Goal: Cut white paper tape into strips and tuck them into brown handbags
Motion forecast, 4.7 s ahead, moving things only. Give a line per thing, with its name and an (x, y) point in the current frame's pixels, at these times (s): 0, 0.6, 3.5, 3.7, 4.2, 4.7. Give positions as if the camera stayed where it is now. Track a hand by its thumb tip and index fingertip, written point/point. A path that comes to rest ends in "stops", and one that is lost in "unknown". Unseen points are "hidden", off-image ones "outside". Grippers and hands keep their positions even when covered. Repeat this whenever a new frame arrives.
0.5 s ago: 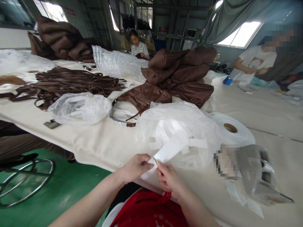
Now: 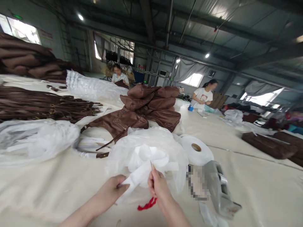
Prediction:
red-handled scissors: (152, 180) (144, 194) hidden (146, 199) (142, 213) (136, 212)
bundle of white paper strips: (137, 177) (129, 189) hidden (132, 200) (129, 194) (134, 189)
left hand: (132, 185)/(126, 192) (122, 199)/(127, 200) (99, 187)/(101, 187) (124, 205)/(125, 216) (120, 217)/(118, 213) (122, 218)/(122, 221)
right hand: (150, 165)/(149, 180) (130, 189)/(139, 200) unknown

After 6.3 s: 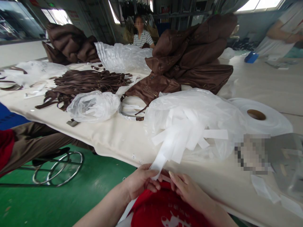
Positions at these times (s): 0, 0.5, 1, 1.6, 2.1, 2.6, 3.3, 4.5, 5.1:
red-handled scissors: (168, 180) (166, 179) (164, 177) (164, 172) (162, 173) (161, 171) stops
left hand: (162, 172)/(162, 174) (156, 165)/(161, 173) (160, 167)/(161, 173) (161, 168)/(160, 176) (160, 169)/(159, 176) (158, 167)/(159, 174) (158, 167)/(159, 173) (155, 164)/(156, 171) (158, 165)/(159, 173)

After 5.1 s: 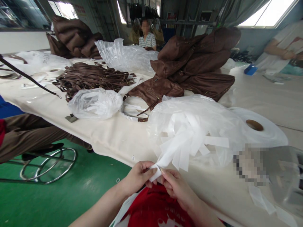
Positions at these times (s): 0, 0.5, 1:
left hand: (160, 169)/(160, 177) (161, 174)/(160, 184) (159, 175)/(160, 183)

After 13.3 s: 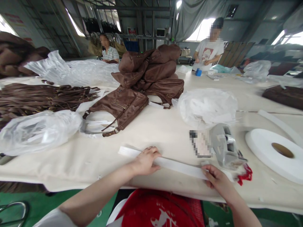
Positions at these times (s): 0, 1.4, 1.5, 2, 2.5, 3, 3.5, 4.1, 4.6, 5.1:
long white paper strip: (168, 164) (163, 167) (164, 166) (172, 155) (169, 144) (167, 141) (168, 145) (174, 145) (176, 146) (173, 151)
left hand: (158, 166)/(161, 158) (158, 166)/(158, 165) (159, 166)/(159, 165) (170, 154)/(170, 155) (169, 119)/(170, 119) (160, 121)/(160, 122) (164, 125)/(164, 124) (167, 126)/(165, 130) (167, 126)/(168, 132) (167, 131)/(164, 138)
right hand: (202, 170)/(201, 171) (210, 174)/(210, 171) (211, 172)/(211, 170) (216, 170)/(215, 167) (179, 163)/(176, 155) (172, 155)/(174, 156) (170, 151)/(166, 158) (179, 154)/(175, 161) (181, 154)/(177, 163) (181, 157)/(181, 160)

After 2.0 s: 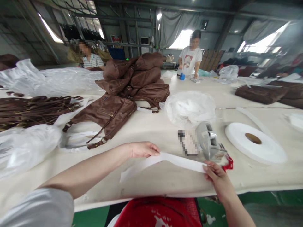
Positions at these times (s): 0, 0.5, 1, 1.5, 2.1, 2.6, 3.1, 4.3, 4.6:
long white paper strip: (163, 157) (160, 147) (158, 144) (159, 148) (165, 148) (167, 148) (165, 153) stops
left hand: (161, 157)/(161, 158) (157, 122)/(159, 123) (150, 125)/(150, 126) (154, 129)/(154, 128) (156, 129)/(155, 133) (157, 129)/(158, 135) (157, 135)/(155, 142) stops
right hand: (204, 165)/(204, 163) (170, 164)/(167, 157) (164, 157)/(166, 159) (161, 154)/(159, 161) (170, 155)/(167, 163) (172, 155)/(169, 164) (173, 158)/(173, 162) (178, 155)/(178, 160) (180, 156)/(182, 159)

